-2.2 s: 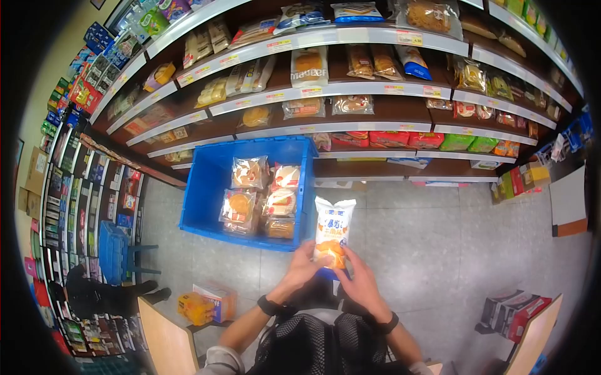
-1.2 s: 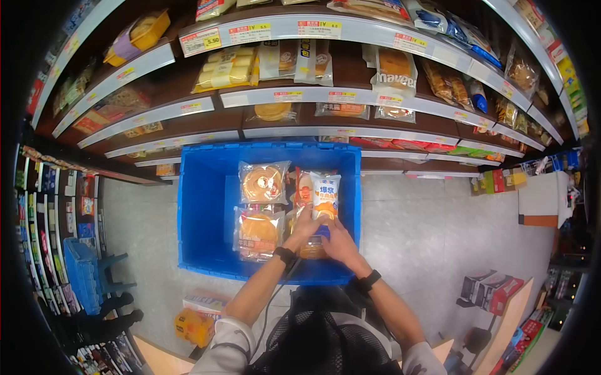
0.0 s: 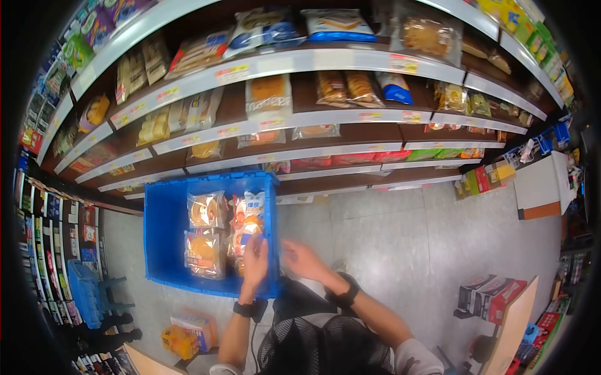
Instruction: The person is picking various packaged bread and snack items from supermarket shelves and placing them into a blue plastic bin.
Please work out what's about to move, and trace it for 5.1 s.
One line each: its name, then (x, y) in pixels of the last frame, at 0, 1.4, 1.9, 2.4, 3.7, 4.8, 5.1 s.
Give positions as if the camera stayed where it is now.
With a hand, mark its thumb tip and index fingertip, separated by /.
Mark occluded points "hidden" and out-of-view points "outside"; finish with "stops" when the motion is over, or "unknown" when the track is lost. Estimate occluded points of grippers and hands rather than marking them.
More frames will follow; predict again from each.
long brown bread in clear wrapper: (362, 89) (369, 101) (368, 103) (367, 105) (292, 278) (225, 220) (232, 219)
left hand: (265, 240)/(258, 231) (359, 92)/(357, 80) (364, 95)/(364, 92) (362, 83)/(359, 85) (301, 312)/(297, 292) (224, 241)/(227, 230) (237, 236)/(240, 225)
right hand: (285, 254)/(284, 239) (371, 83)/(371, 77) (368, 96)/(365, 87) (373, 95)/(378, 88) (305, 315)/(311, 297) (221, 250)/(230, 232) (223, 250)/(230, 234)

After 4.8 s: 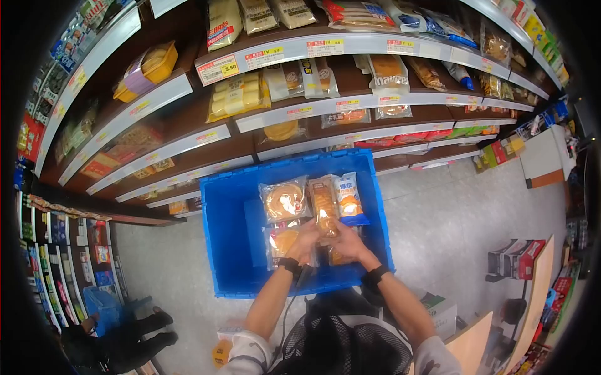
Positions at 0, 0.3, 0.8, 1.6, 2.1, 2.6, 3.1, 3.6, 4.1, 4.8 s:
square toast in clear and white packet: (388, 72) (388, 72) (388, 72) (388, 72) (388, 72) (388, 72) (387, 73) (399, 76) (341, 226) (345, 255)
left hand: (328, 227)/(327, 216) (330, 222)/(327, 211) (334, 224)/(325, 207) (336, 219)/(332, 206) (336, 188)/(336, 179) (343, 136)/(340, 129) (387, 86)/(373, 72) (411, 77)/(384, 62) (354, 245)/(351, 238) (345, 259)/(346, 259)
right hand: (329, 238)/(334, 217) (332, 237)/(336, 218) (332, 242)/(333, 226) (343, 231)/(344, 218) (355, 195)/(353, 187) (366, 127)/(363, 123) (405, 74)/(413, 68) (410, 76)/(409, 72) (368, 220)/(366, 215) (357, 240)/(352, 238)

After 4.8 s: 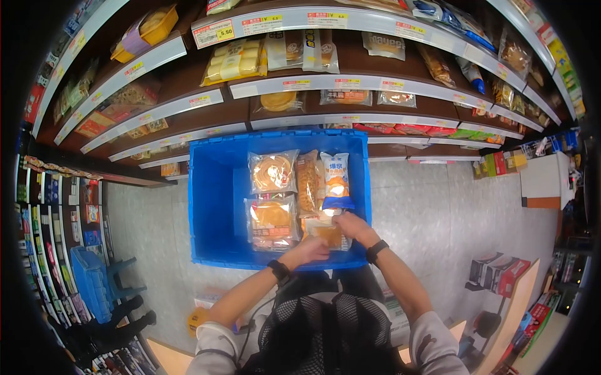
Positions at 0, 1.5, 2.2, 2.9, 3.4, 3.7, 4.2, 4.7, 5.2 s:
round yellow cake in clear and gold wrapper: (504, 97) (504, 97) (504, 97) (504, 97) (504, 97) (504, 97) (507, 99) (509, 102) (504, 126)
left hand: (324, 239)/(326, 240) (348, 260)/(348, 249) (410, 279)/(409, 268) (479, 216)/(478, 210) (507, 161)/(504, 156) (513, 124)/(508, 116) (503, 97)/(501, 94) (509, 100)/(505, 96) (502, 132)/(498, 119)
right hand: (340, 222)/(335, 220) (399, 262)/(397, 252) (454, 279)/(453, 272) (494, 237)/(493, 231) (515, 182)/(512, 177) (521, 144)/(519, 137) (517, 103)/(515, 99) (515, 102)/(514, 99) (509, 141)/(509, 132)

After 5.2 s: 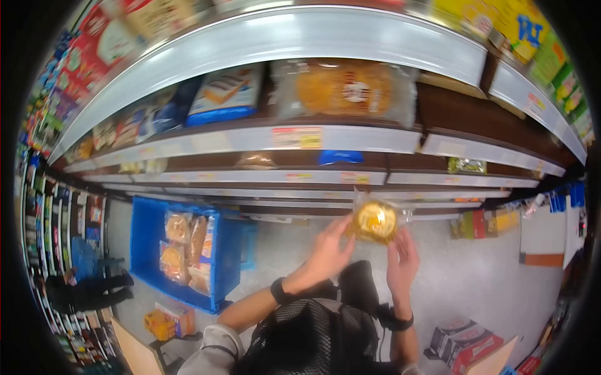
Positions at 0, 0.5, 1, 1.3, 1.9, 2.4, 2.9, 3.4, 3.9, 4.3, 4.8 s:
round yellow cake in clear and gold wrapper: (377, 219) (306, 297) (268, 329) (244, 325) (177, 290) (174, 267) (189, 238) (196, 227) stops
left hand: (354, 234)/(351, 212) (286, 311)/(283, 296) (253, 339)/(249, 325) (231, 334)/(228, 322) (168, 295)/(166, 283) (166, 271)/(167, 260) (179, 246)/(183, 234) (185, 232)/(189, 221) (175, 254)/(177, 244) (169, 286)/(173, 277) (179, 309)/(182, 299)
right hand: (391, 243)/(404, 225) (323, 312)/(330, 297) (284, 341)/(288, 328) (259, 336)/(262, 324) (182, 302)/(188, 290) (175, 275)/(181, 264) (189, 245)/(195, 233) (194, 234)/(204, 224) (195, 253)/(202, 245) (197, 296)/(202, 288) (210, 313)/(212, 305)

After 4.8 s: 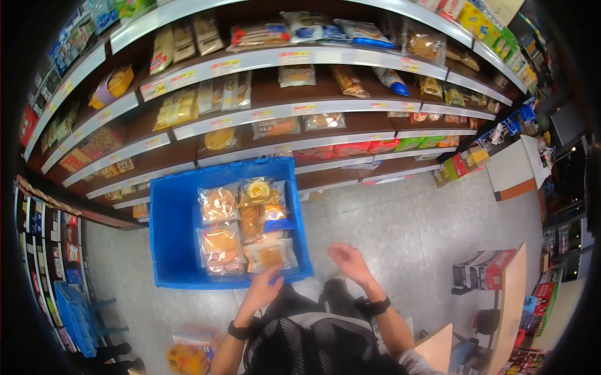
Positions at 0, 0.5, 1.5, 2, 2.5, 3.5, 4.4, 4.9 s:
round green cake in clear wrapper: (454, 96) (454, 96) (454, 96) (454, 96) (458, 103) (455, 135) (413, 240) (390, 286)
left hand: (282, 277)/(280, 264) (383, 257)/(380, 246) (454, 158)/(452, 152) (465, 112)/(460, 106) (455, 100)/(450, 97) (455, 135)/(450, 133) (404, 242)/(398, 242) (378, 289)/(372, 283)
right hand: (333, 253)/(329, 245) (427, 246)/(423, 240) (475, 174)/(473, 171) (475, 133)/(472, 130) (470, 100)/(468, 97) (466, 134)/(462, 132) (433, 237)/(431, 232) (409, 288)/(408, 281)

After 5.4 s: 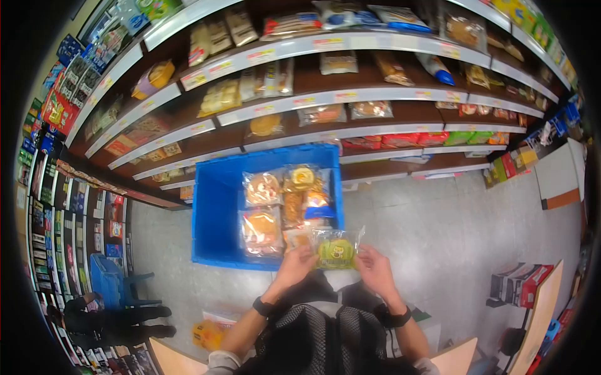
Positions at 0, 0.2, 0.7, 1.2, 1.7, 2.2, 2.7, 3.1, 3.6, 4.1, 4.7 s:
round green cake in clear wrapper: (335, 250) (303, 234) (297, 215) (301, 209) stops
left hand: (315, 254)/(312, 248) (286, 241)/(284, 238) (281, 220)/(282, 216) (287, 214)/(287, 206) (286, 214)/(285, 207) (277, 222)/(279, 216) (281, 243)/(286, 237) (293, 271)/(297, 262) (322, 322)/(324, 312) (308, 325)/(310, 309) (278, 330)/(278, 308)
right hand: (357, 257)/(360, 244) (317, 239)/(323, 228) (305, 218)/(313, 207) (310, 212)/(314, 200) (311, 212)/(316, 200) (321, 225)/(327, 217) (330, 250)/(331, 242) (340, 270)/(339, 262) (367, 313)/(365, 306) (347, 319)/(352, 305) (303, 317)/(304, 306)

